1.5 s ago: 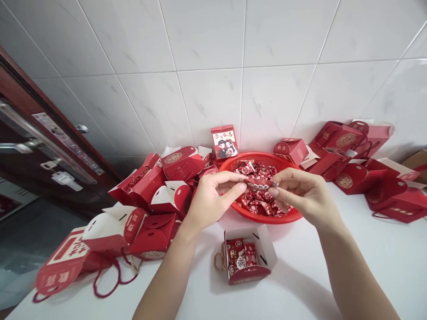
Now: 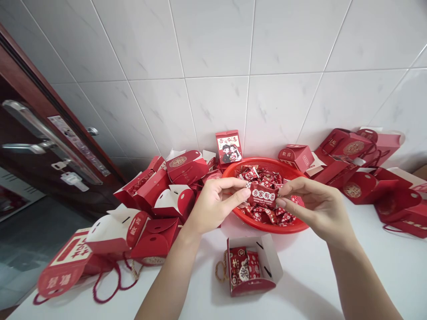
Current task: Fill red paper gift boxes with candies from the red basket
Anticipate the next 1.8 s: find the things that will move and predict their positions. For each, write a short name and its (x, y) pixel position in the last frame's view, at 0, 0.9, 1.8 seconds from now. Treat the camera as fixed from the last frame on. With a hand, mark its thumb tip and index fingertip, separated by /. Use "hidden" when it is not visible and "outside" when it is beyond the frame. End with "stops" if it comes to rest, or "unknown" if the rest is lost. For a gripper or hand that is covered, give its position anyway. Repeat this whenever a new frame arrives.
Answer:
left hand: (253, 191)/(254, 191) (251, 189)/(251, 186) (250, 188)/(253, 179)
right hand: (276, 200)/(280, 197) (269, 206)/(278, 207) (273, 200)/(275, 206)

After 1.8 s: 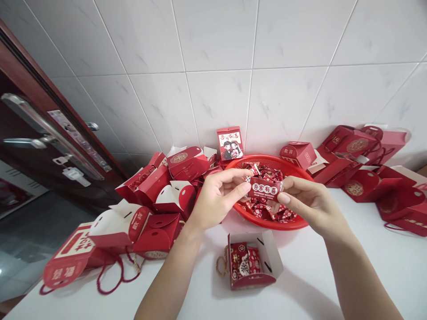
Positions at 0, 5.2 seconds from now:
red wrapped candy: (265, 188) (262, 274)
right hand: (275, 196)/(277, 203) (285, 251)/(278, 241)

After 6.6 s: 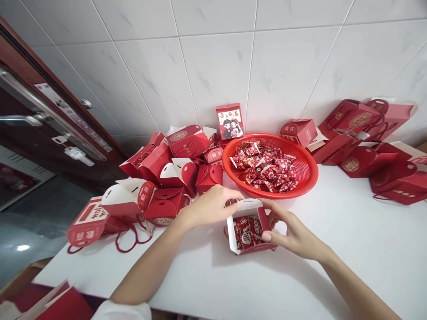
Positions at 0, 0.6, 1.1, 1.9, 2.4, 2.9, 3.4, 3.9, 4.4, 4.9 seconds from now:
left hand: (241, 204)/(247, 208) (240, 223)/(251, 198) (240, 216)/(247, 198) (244, 211)/(241, 211) (243, 221)/(239, 213) (243, 223)/(240, 213) (243, 222)/(240, 213) (245, 214)/(241, 213) stops
right hand: (260, 234)/(252, 202) (254, 230)/(254, 206) (262, 221)/(261, 201) (259, 224)/(258, 204) stops

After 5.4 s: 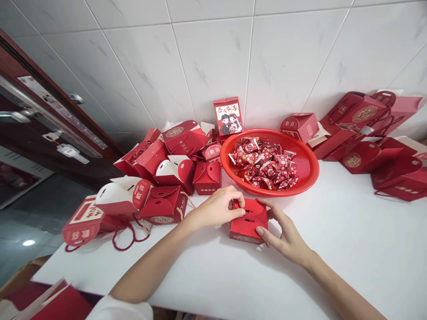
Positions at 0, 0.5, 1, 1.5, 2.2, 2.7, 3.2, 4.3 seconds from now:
red gift box with twine handles: (248, 221) (249, 222) (248, 224) (248, 226) (242, 222) (248, 213) (249, 217) (265, 233)
left hand: (244, 212)/(240, 211) (244, 212)/(241, 211) (244, 215)/(239, 197) (243, 217)/(242, 200) (225, 201)/(229, 193) (211, 195)/(219, 178) (220, 195)/(229, 182) (246, 204)/(253, 197)
right hand: (257, 224)/(257, 203) (257, 225)/(255, 203) (261, 219)/(260, 202) (262, 219)/(261, 209) (306, 212)/(294, 203) (310, 205)/(301, 196) (305, 209)/(294, 196) (279, 200)/(278, 185)

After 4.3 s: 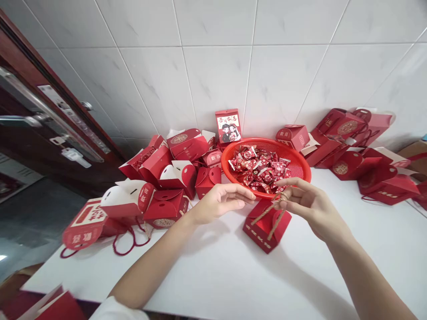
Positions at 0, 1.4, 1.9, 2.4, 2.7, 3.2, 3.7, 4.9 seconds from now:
red gift box with twine handles: (267, 225) (425, 222) (407, 222) stops
red gift box with red cord handles: (387, 183) (387, 183) (364, 195) (335, 210) (313, 222) (256, 224) (254, 227) (251, 233)
left hand: (248, 204)/(254, 198) (244, 198)/(247, 198) (243, 198)/(245, 198) (244, 199)/(246, 199) (248, 203)/(249, 203) (252, 210)/(255, 201) (241, 209)/(254, 217) (251, 247)/(255, 214)
right hand: (277, 200)/(276, 187) (419, 183)/(418, 179) unknown

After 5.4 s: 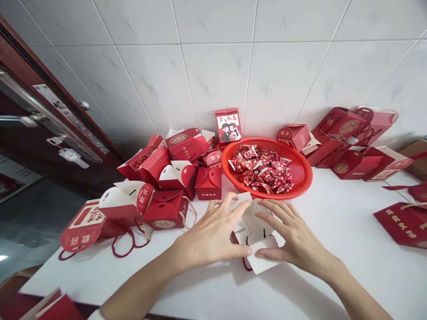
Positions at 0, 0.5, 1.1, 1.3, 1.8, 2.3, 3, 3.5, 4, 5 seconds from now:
red gift box with red cord handles: (254, 238) (250, 238) (246, 235) (247, 229) (251, 225) (252, 226) (247, 220) stops
red wrapped candy: hidden hidden hidden hidden hidden hidden hidden hidden (270, 170) (265, 158)
left hand: (252, 251)/(252, 210) (235, 219)/(242, 206) (235, 251)/(234, 202) (237, 241)/(238, 195) (241, 235)/(239, 196) (244, 226)/(246, 206) (245, 167)/(250, 165) (251, 168)/(254, 168) (261, 179)/(264, 175) (262, 154)/(254, 164)
right hand: (255, 250)/(256, 216) (254, 251)/(251, 209) (253, 252)/(252, 204) (254, 244)/(258, 202) (262, 232)/(270, 210) (261, 234)/(265, 215) (275, 162)/(272, 160) (276, 178)/(269, 166) (282, 173)/(271, 165) (267, 159)/(268, 156)

